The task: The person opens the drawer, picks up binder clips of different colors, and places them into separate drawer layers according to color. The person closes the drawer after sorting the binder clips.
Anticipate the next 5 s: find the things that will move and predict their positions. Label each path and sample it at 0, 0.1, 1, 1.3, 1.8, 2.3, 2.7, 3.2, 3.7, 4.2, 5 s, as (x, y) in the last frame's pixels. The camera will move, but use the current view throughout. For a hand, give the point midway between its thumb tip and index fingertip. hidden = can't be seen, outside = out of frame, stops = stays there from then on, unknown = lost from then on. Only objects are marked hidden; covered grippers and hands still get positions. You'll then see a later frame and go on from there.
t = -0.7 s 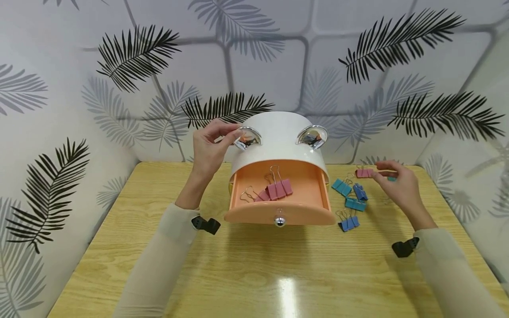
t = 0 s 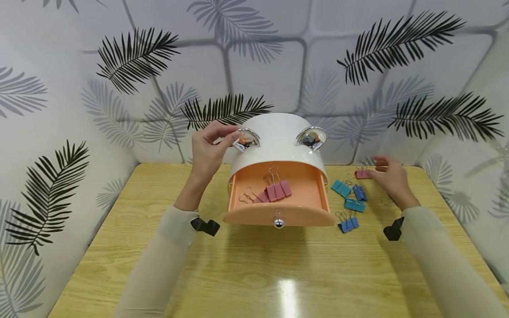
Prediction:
pink binder clip: (363, 174) (363, 174) (363, 174) (362, 175) (363, 175) (364, 167) (366, 167) (367, 166) (367, 170) (365, 177) (354, 184)
right hand: (362, 163) (361, 163) (356, 170) (356, 173) (356, 173) (359, 167) (362, 166) (364, 166) (363, 170) (362, 175) (354, 182)

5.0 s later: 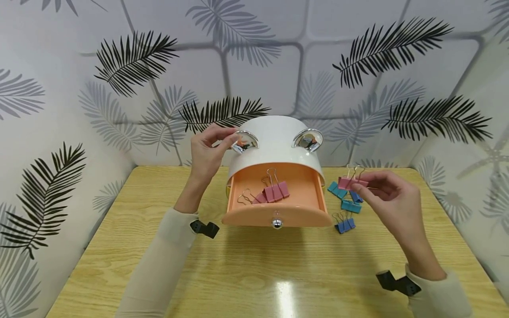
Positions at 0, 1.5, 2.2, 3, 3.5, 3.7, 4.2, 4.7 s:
pink binder clip: (351, 184) (308, 194) (303, 197) (307, 200) stops
right hand: (351, 182) (312, 190) (305, 192) (313, 189) (314, 211) (306, 220) (292, 228) (282, 226)

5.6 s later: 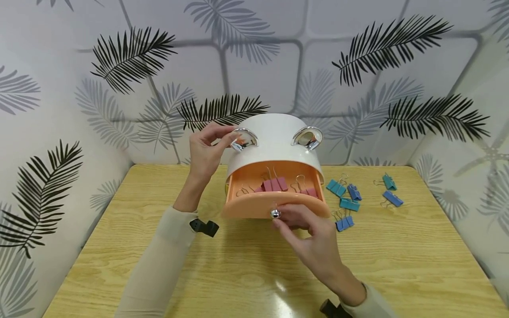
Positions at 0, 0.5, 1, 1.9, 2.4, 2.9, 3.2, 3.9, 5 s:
orange drawer with silver knob: (275, 193) (274, 182) (274, 174) stops
yellow drawer with silver knob: hidden (266, 197) (266, 197) (266, 197) (266, 197) (272, 197) (272, 197) (272, 199) (274, 214)
right hand: (275, 213) (274, 193) (274, 181) (281, 199) (279, 202) (275, 199) (274, 199) (273, 203) (274, 231)

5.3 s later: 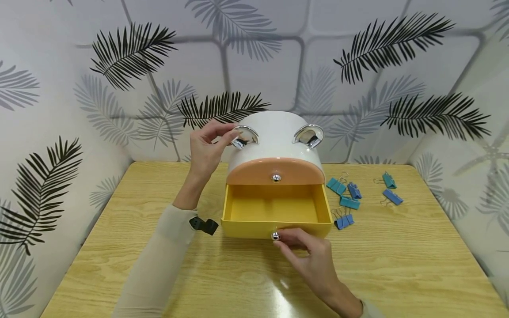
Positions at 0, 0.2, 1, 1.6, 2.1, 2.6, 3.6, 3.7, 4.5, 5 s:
right hand: (276, 233) (275, 235) (277, 237) (298, 234) (329, 223) (347, 211) (346, 198) (345, 197) (342, 199) (344, 201)

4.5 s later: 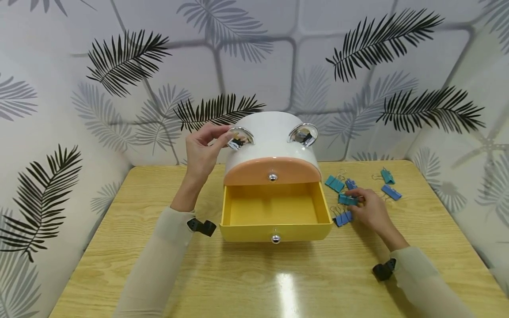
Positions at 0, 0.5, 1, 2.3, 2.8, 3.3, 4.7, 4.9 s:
teal binder clip: (348, 201) (347, 201) (351, 195) (349, 186) (343, 189) (328, 192) (278, 203) (278, 204)
right hand: (341, 197) (342, 199) (347, 192) (349, 184) (342, 189) (330, 194) (284, 203) (283, 206)

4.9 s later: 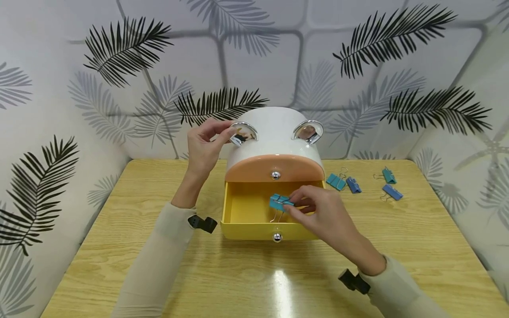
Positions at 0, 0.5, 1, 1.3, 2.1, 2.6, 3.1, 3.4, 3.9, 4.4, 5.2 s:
teal binder clip: (281, 202) (278, 208) (280, 217) stops
right hand: (286, 204) (285, 206) (287, 202) (297, 197) (330, 191) (341, 184) (339, 180) (339, 179) (336, 178) (335, 177) (332, 180)

